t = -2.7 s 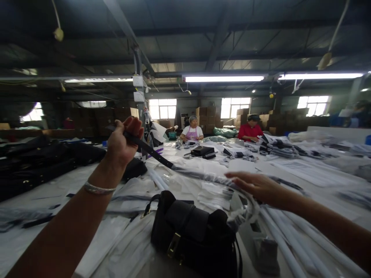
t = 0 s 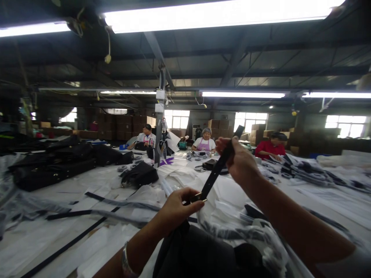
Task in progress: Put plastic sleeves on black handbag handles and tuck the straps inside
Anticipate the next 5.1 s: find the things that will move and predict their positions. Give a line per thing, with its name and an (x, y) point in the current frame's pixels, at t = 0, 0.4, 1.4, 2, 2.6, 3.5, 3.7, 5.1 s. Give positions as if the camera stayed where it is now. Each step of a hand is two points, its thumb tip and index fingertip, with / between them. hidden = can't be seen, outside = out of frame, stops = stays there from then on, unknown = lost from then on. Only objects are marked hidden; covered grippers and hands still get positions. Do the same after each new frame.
black leather strap: (216, 171) (220, 182) (229, 191) (231, 190) (214, 159) (211, 200) (212, 203) (164, 195)
left hand: (203, 201)/(202, 196) (202, 204)/(200, 200) (199, 199)/(201, 198) (204, 203)/(201, 202) (192, 203)/(191, 194) (189, 206)/(186, 192) (191, 207)/(187, 196) (131, 216)/(127, 210)
right hand: (232, 135)/(224, 141) (213, 177)/(208, 175) (215, 185)/(213, 186) (210, 188)/(207, 191) (213, 157)/(210, 154) (210, 193)/(217, 202) (206, 195)/(215, 204) (189, 205)/(183, 191)

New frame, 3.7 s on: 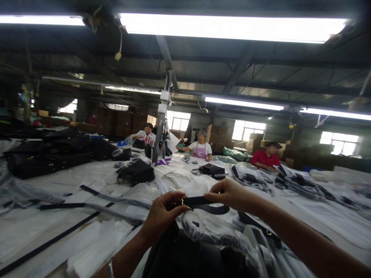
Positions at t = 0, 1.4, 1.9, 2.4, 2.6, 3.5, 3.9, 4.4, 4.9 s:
black handbag with gold clasp: (194, 256) (199, 256) (202, 254) (209, 259) (204, 260) (195, 260) (193, 262) (193, 263) (188, 263)
black leather strap: (209, 204) (163, 193) (190, 172) (181, 199) (179, 201) (193, 185) (210, 176) (214, 157) (190, 206)
left hand: (189, 206)/(186, 196) (130, 210)/(126, 204) (178, 199)/(178, 188) (187, 213)/(185, 206) (185, 209)/(185, 204) (173, 218)/(172, 209) stops
right hand: (205, 196)/(212, 206) (187, 204)/(182, 191) (187, 179)/(188, 186) (186, 198)/(190, 203) (188, 201)/(192, 206) (192, 190)/(194, 189) (204, 156)/(204, 164) (227, 144)/(219, 143) (187, 199)/(192, 208)

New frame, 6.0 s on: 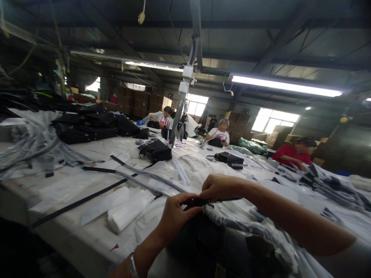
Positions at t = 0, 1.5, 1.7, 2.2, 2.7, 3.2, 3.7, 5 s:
black handbag with gold clasp: (217, 249) (223, 250) (221, 246) (236, 253) (240, 251) (240, 252) (240, 253) (234, 251)
black leather strap: (200, 202) (181, 200) (191, 197) (223, 186) (230, 193) (230, 195) (233, 200) (230, 192)
clear plastic sleeve: (243, 227) hidden hidden (270, 203) (268, 198) (268, 206) (270, 206) (274, 202)
left hand: (202, 209)/(200, 197) (142, 206)/(140, 197) (153, 202)/(151, 195) (225, 187)/(222, 193) (226, 192)/(221, 198) (230, 192)/(226, 197) (231, 198)/(226, 200) (219, 189)/(219, 186)
right hand: (203, 198)/(208, 205) (198, 203)/(199, 198) (214, 200)/(204, 187) (235, 205)/(225, 180) (260, 194)/(263, 205) (237, 212)/(229, 195) (242, 194)/(238, 198) (243, 205)/(234, 215)

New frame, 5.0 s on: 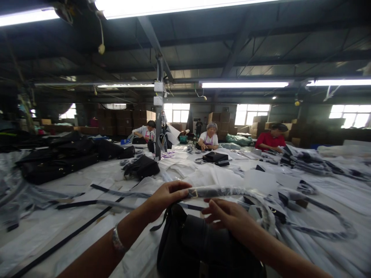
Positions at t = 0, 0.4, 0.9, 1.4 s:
clear plastic sleeve: (232, 192) (224, 184) (227, 187) (221, 181)
left hand: (189, 192)/(192, 189) (178, 185)/(186, 182) (183, 191)/(190, 193) (174, 187)/(181, 187)
right hand: (209, 202)/(206, 213) (214, 179)/(207, 175) (186, 194)/(192, 178) (233, 170)/(222, 170)

